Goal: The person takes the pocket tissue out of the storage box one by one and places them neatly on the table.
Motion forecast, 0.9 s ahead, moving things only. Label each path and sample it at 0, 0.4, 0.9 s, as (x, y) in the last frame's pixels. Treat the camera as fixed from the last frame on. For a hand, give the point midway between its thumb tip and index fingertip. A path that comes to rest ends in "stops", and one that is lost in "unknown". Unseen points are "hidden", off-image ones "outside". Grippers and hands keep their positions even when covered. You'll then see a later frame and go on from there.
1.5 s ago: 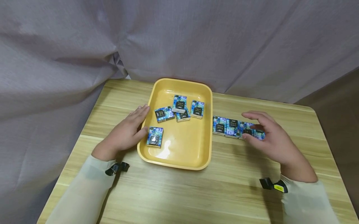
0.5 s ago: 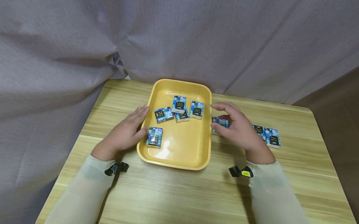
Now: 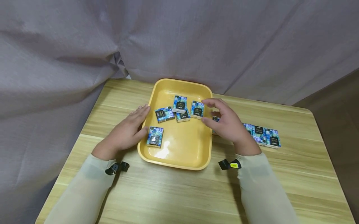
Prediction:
right hand: (208, 110) (201, 109) (194, 106)

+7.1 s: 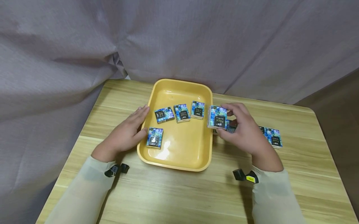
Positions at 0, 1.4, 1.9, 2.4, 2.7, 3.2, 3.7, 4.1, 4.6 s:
blue floral pocket tissue pack: hidden (222, 140) (221, 144) stops

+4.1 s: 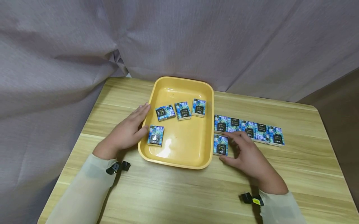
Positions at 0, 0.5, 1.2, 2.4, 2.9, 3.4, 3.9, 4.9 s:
right hand: (227, 145) (230, 141) (223, 139) (201, 135) (194, 135) (185, 134) (177, 130) (166, 133)

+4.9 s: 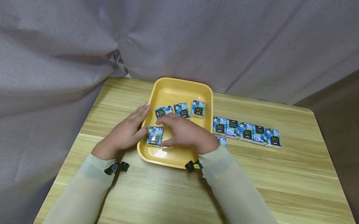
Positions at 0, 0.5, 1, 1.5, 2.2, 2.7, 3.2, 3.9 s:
blue floral pocket tissue pack: (155, 136) (155, 136) (155, 136) (155, 136) (155, 136) (156, 136) (157, 134) (164, 128)
right hand: (165, 134) (164, 134) (164, 135) (164, 136) (164, 136) (164, 135) (165, 133) (171, 128)

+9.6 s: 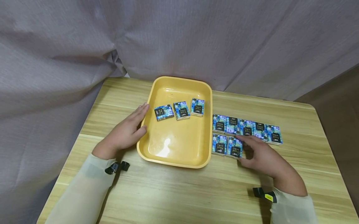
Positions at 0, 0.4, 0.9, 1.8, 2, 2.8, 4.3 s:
right hand: (241, 147) (242, 148) (242, 146) (226, 137) (222, 135) (209, 129) (190, 115)

